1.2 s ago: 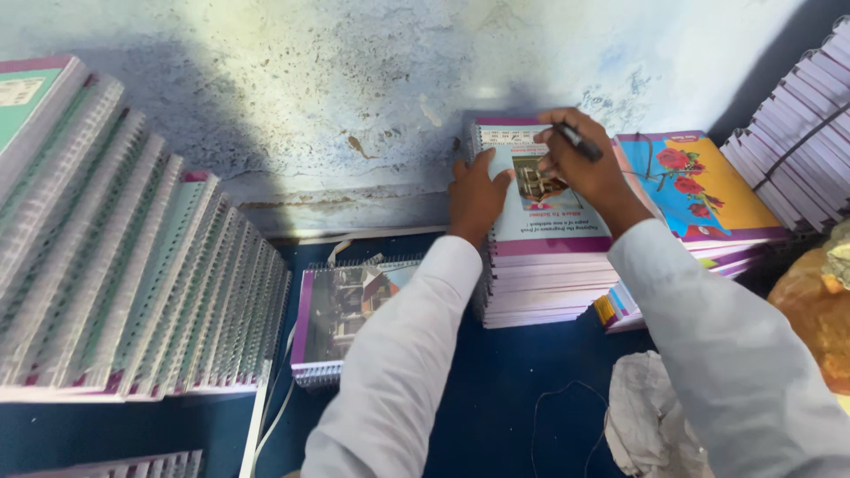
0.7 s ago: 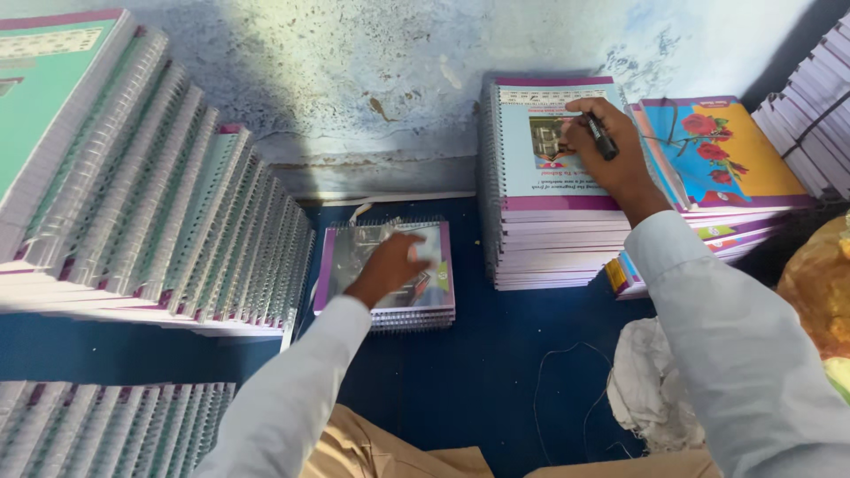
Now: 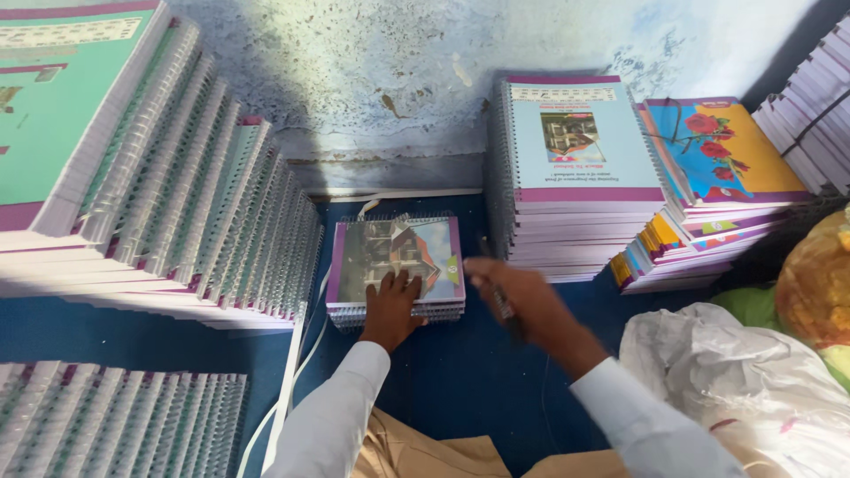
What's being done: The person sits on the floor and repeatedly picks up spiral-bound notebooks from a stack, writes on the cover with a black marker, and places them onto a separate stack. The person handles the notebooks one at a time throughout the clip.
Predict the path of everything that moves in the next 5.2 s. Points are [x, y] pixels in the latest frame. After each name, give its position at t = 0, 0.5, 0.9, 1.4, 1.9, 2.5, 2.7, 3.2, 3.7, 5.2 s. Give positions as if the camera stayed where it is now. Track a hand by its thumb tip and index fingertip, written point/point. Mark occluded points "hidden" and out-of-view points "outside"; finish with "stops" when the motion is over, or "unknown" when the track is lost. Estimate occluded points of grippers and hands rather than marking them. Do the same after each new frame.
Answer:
black marker: [499, 292] [486, 292] [487, 287] [494, 288] [494, 260] [493, 273] [481, 277] [533, 209] [713, 125] [672, 138]
spiral notebook with house picture and purple borders: [396, 262] [396, 262] [396, 262] [398, 261] [396, 255] [374, 237] [366, 233] [425, 118] [609, 58] [587, 128]
left hand: [423, 323]/[417, 277] [418, 303]/[418, 283] [423, 307]/[420, 296] [427, 304]/[426, 299] [403, 287]/[405, 268] [373, 243]/[373, 228] [369, 231]/[359, 217] [394, 135]/[366, 106] [528, 21]/[517, 35] [536, 133]/[513, 117]
right hand: [478, 282]/[469, 265] [465, 283]/[475, 277] [461, 283]/[469, 279] [468, 288]/[477, 283] [462, 260]/[462, 262] [465, 258]/[468, 258] [455, 269]/[459, 262] [499, 184]/[518, 162] [660, 104]/[668, 78] [632, 139]/[656, 125]

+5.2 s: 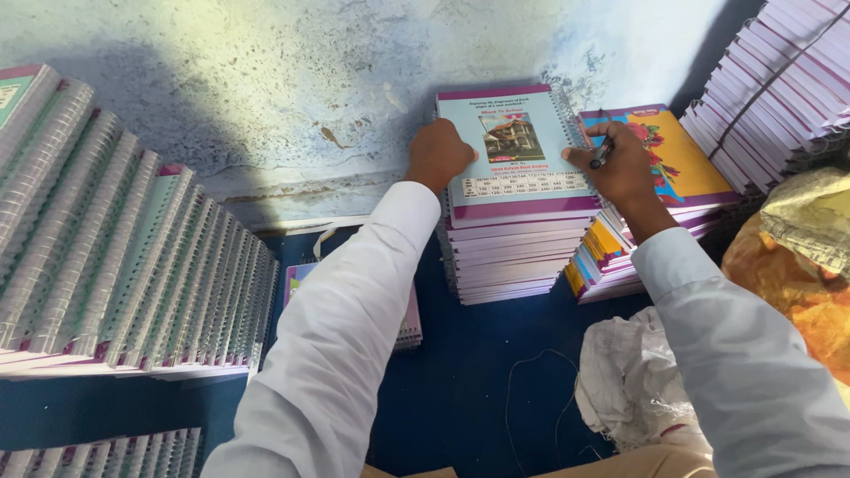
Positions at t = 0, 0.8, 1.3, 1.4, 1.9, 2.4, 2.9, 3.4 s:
black marker: [602, 151] [642, 141] [617, 144] [615, 146] [609, 150] [613, 148] [622, 165] [451, 332]
left hand: [475, 154]/[452, 141] [478, 165]/[468, 156] [480, 164]/[472, 152] [481, 165]/[472, 154] [481, 165]/[471, 152] [482, 165]/[473, 151] [428, 201]/[427, 179] [367, 344]/[371, 307]
right hand: [565, 155]/[587, 139] [603, 136]/[593, 125] [566, 169]/[564, 173] [566, 172]/[562, 176] [561, 175]/[558, 178] [567, 170]/[564, 174] [584, 158]/[579, 138] [434, 307]/[417, 289]

